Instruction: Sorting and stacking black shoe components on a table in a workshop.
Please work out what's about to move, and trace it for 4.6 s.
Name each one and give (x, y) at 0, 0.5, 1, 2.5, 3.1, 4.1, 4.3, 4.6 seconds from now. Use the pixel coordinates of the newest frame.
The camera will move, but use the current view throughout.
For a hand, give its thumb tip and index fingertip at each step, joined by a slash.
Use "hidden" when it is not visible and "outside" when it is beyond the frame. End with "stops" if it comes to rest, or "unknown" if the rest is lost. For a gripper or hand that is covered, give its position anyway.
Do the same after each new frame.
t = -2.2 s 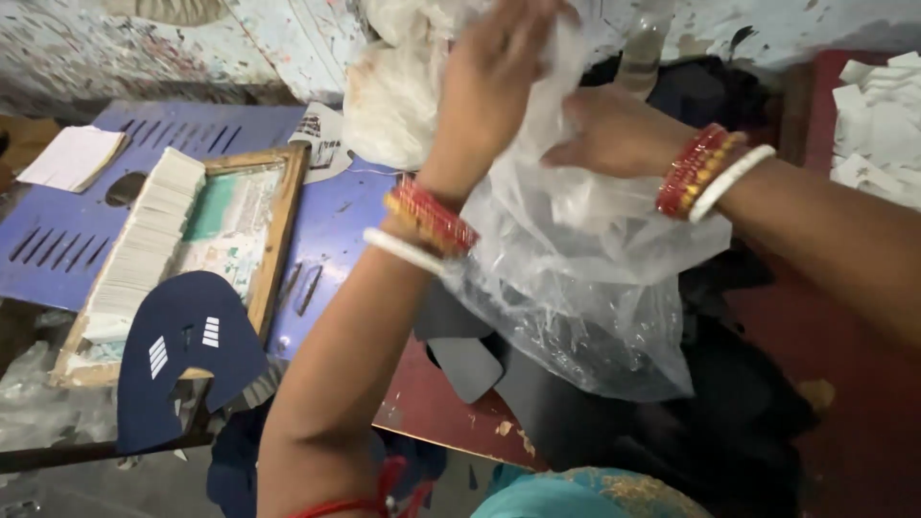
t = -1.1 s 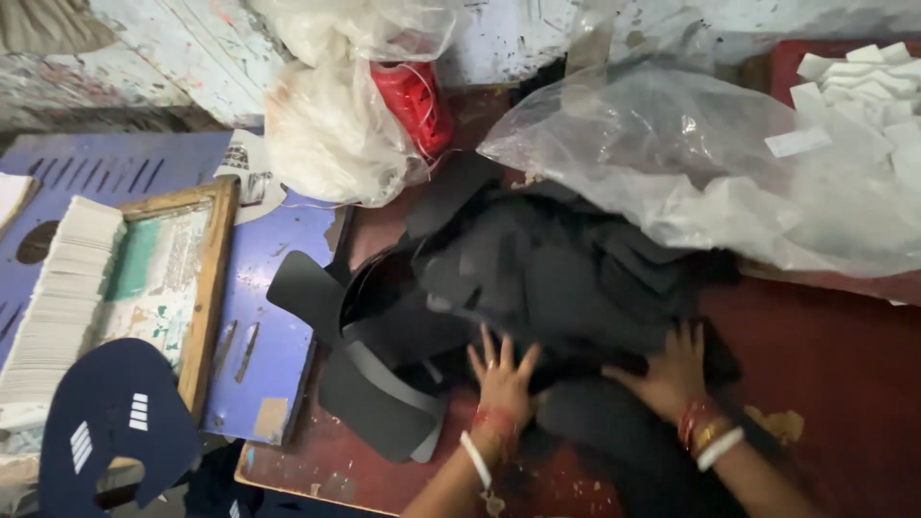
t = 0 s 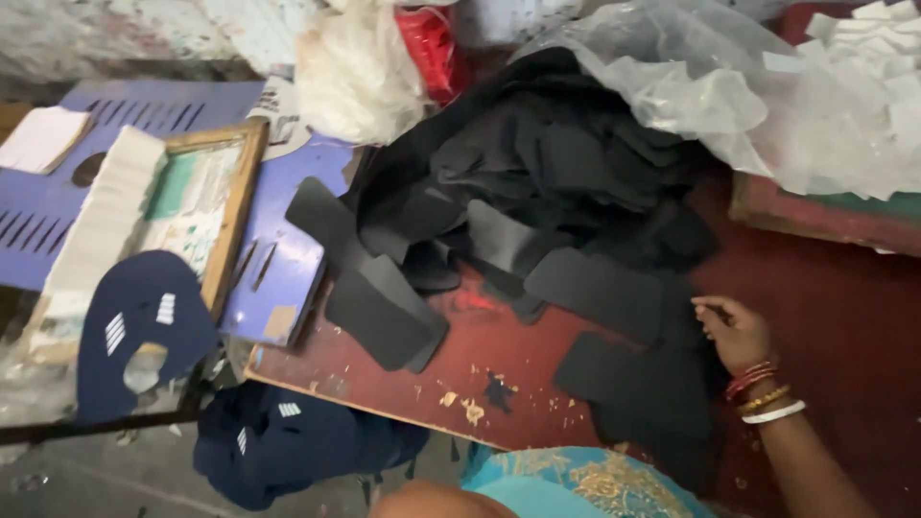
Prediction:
black shoe piece: (380, 311) (380, 311) (380, 311) (380, 311) (401, 326) (585, 406) (678, 427) (769, 383)
right hand: (699, 309)/(693, 302) (705, 299)/(699, 290) (702, 300)/(697, 292) (472, 313)/(478, 289) (439, 337)/(452, 316) (604, 413)/(610, 387) (661, 415)/(658, 420) (771, 390)/(761, 406)

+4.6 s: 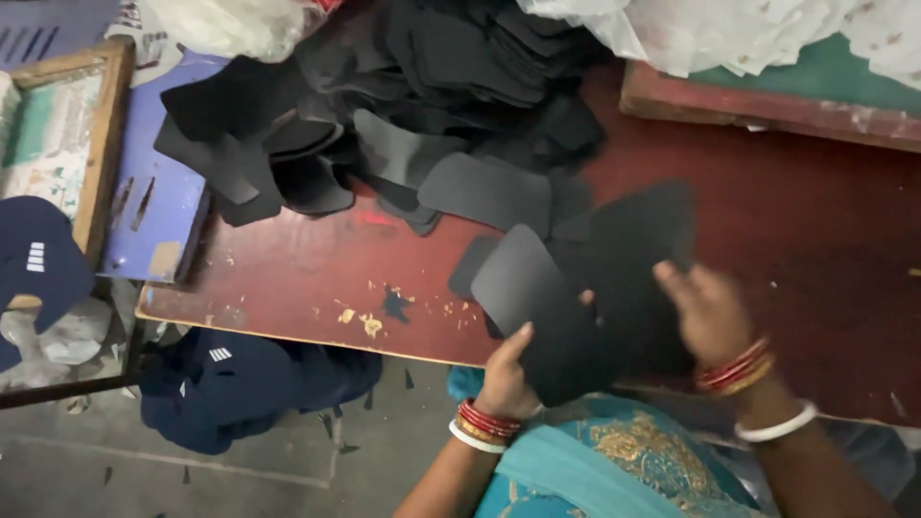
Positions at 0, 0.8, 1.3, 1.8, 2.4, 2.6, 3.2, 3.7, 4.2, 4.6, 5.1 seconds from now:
black shoe piece: (640, 266) (673, 170) stops
black shoe piece: (540, 309) (578, 265) (587, 282) (623, 246) (651, 255) (651, 242) (809, 220) stops
black shoe piece: hidden hidden hidden hidden (584, 241) (589, 242) (633, 280) (574, 263) (574, 263) hidden hidden
black shoe piece: (486, 194) (486, 194) (486, 194) (486, 194) (486, 194) (486, 194) (486, 194) (513, 188) (523, 142) (584, 230) (618, 234)
black shoe piece: hidden hidden hidden hidden hidden hidden hidden hidden (538, 108) (546, 177) (563, 184)
left hand: (530, 320)/(573, 298) (579, 303)/(601, 297) (585, 282)/(608, 245) (585, 271)/(608, 261) (595, 271)/(616, 272) (612, 278)/(625, 266) (603, 280)/(606, 270) (517, 192)/(526, 140) (517, 165)/(514, 150) (560, 232)/(566, 220) (563, 245)/(555, 266)
right hand: (663, 276)/(659, 294) (618, 281)/(634, 283) (610, 293)/(605, 214) (662, 251)/(672, 250) (690, 252)/(703, 252) (679, 255)/(691, 251) (744, 261)/(751, 245) (719, 255)/(753, 207) (641, 265)/(638, 241) (598, 251)/(630, 242) (635, 235)/(665, 212)

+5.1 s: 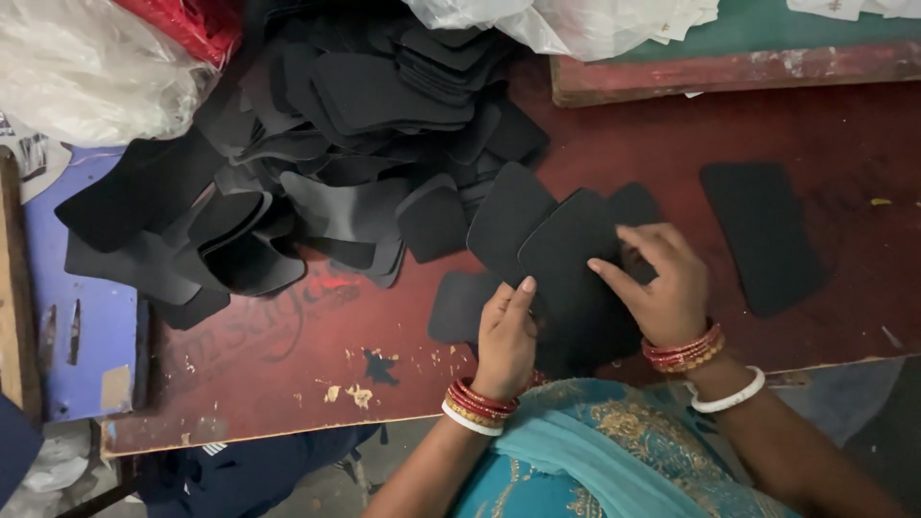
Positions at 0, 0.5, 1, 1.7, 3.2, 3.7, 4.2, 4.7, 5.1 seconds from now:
black shoe piece: (578, 273) (582, 265) (650, 260) (638, 252) (638, 252) (638, 252) (638, 252) (638, 252) hidden
black shoe piece: hidden (570, 265) (565, 275) (751, 230) (749, 244) stops
black shoe piece: (511, 223) (512, 225) (490, 227) (520, 261) (531, 317) (517, 304) (515, 287) (559, 288) (645, 259)
left hand: (526, 284)/(523, 307) (543, 283)/(547, 282) (506, 270)/(510, 288) (500, 269)/(505, 282) (518, 338)/(520, 318) (513, 329)/(522, 313) (478, 303)/(511, 283) (545, 326)/(562, 303) (539, 323)/(550, 302)
right hand: (594, 262)/(618, 233) (598, 253)/(623, 229) (669, 226)/(690, 196) (778, 214)/(783, 204) (555, 301)/(545, 276) (558, 313)/(563, 285) (557, 299)/(560, 268) (599, 300)/(576, 269) (663, 268)/(678, 229)

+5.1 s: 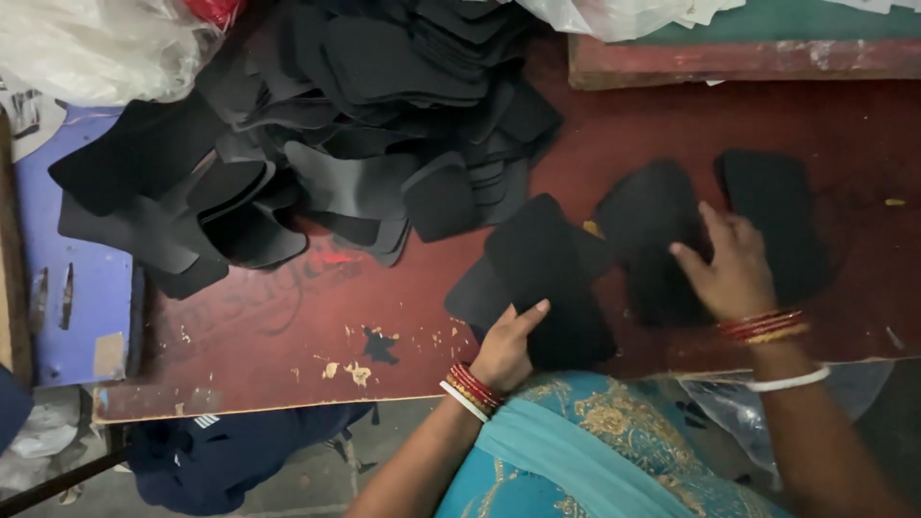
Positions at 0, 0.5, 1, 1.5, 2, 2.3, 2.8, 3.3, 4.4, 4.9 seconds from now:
black shoe piece: (547, 281) (768, 204) (786, 225) (786, 225) (786, 225) (786, 225) hidden hidden hidden hidden
black shoe piece: (482, 298) (482, 298) (503, 325) (504, 264) (498, 269) (653, 247) (659, 235) stops
black shoe piece: hidden hidden hidden (509, 268) (504, 285) (512, 278) (783, 185) (798, 228) stops
black shoe piece: (587, 256) (587, 256) (587, 256) (587, 256) (587, 256) (587, 256) (525, 282) (545, 282) (559, 288) (548, 280)
left hand: (543, 303)/(555, 282) (416, 289)/(419, 282) (511, 321)/(481, 273) (527, 294)/(531, 271) (516, 293)/(520, 268) (511, 302)/(510, 297) (491, 287)/(467, 255) (529, 301)/(514, 269) (486, 284)/(523, 279) (544, 277)/(572, 262)
right hand: (673, 251)/(691, 211) (758, 239)/(767, 215) (546, 320)/(537, 303) (559, 274)/(562, 251) (550, 288)/(561, 279) (664, 254)/(691, 214) (807, 247)/(814, 216) (585, 293)/(593, 258) (590, 259)/(588, 250) (576, 269)/(591, 254)

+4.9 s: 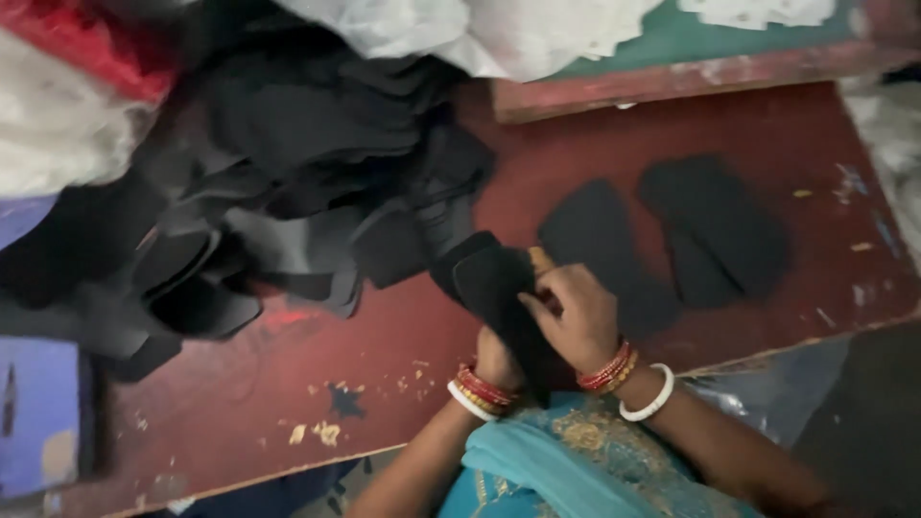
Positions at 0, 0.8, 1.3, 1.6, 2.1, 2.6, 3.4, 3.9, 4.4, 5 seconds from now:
black shoe piece: (504, 302) (723, 234) (723, 234) (723, 234) (723, 234) (723, 234) (723, 234) hidden hidden hidden
black shoe piece: (472, 273) (544, 288) (595, 267) (598, 252) stops
bent black shoe piece: (391, 242) (391, 242) (390, 248) (458, 278) (482, 347) (530, 326) (525, 309) (734, 218) (702, 225) (705, 214)
left hand: (507, 303)/(532, 286) (516, 306)/(516, 288) (402, 267)/(351, 234) (449, 318)/(460, 301) (476, 338)/(465, 355) (495, 335)/(501, 318) (497, 297)/(500, 288) (476, 310)/(484, 305) (470, 289)/(450, 266) (442, 256)/(449, 240)
right hand: (532, 290)/(544, 275) (623, 269)/(634, 234) (612, 264)/(629, 217) (544, 288)/(531, 276) (531, 348)/(509, 298) (549, 318)/(545, 311) (553, 309)/(556, 257) (741, 218)/(770, 170) (672, 226)/(682, 182) (662, 223)/(677, 185)

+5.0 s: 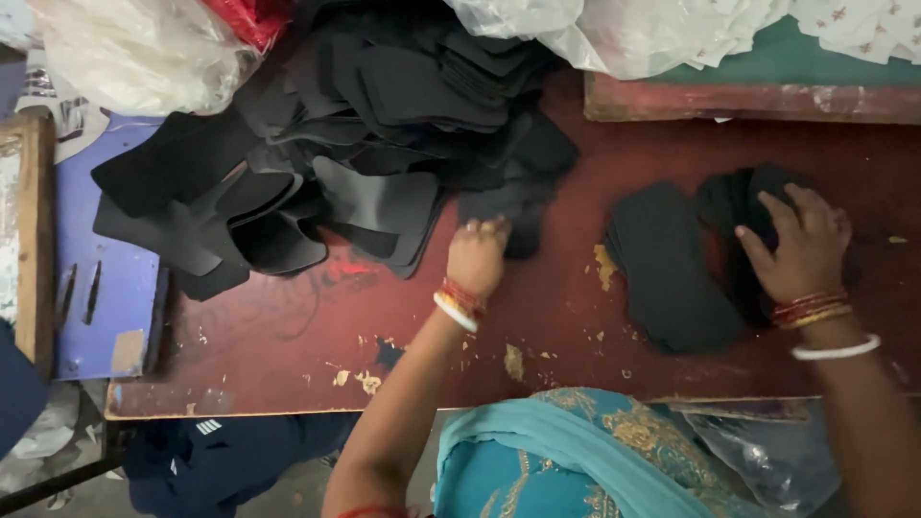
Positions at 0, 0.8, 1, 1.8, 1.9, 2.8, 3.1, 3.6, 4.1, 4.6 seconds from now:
black shoe piece: hidden (487, 254) (494, 282) (573, 305) (567, 308) (556, 309) (560, 307) (779, 234) (805, 256) (805, 256)
black shoe piece: hidden hidden hidden hidden hidden hidden (531, 304) (554, 297) (657, 270) (671, 279)
small stack of black shoe pieces: (501, 219) (446, 326) (446, 310) (446, 310) (446, 310) (446, 310) (446, 310) (446, 310) (446, 310) (456, 324)
left hand: (496, 240)/(505, 226) (441, 370)/(444, 354) (499, 356)/(462, 313) (532, 290)/(564, 261) (561, 284)/(575, 245) (564, 280)/(589, 241) (568, 288)/(595, 246) (512, 273)/(516, 263) (534, 298)/(533, 282) (447, 389)/(453, 374)
right hand: (734, 240)/(757, 202) (519, 283)/(502, 262) (516, 298)/(509, 282) (580, 290)/(585, 251) (576, 289)/(580, 254) (572, 299)/(584, 273) (573, 300)/(592, 280) (811, 220)/(824, 200) (668, 279)/(689, 248) (495, 296)/(479, 263)

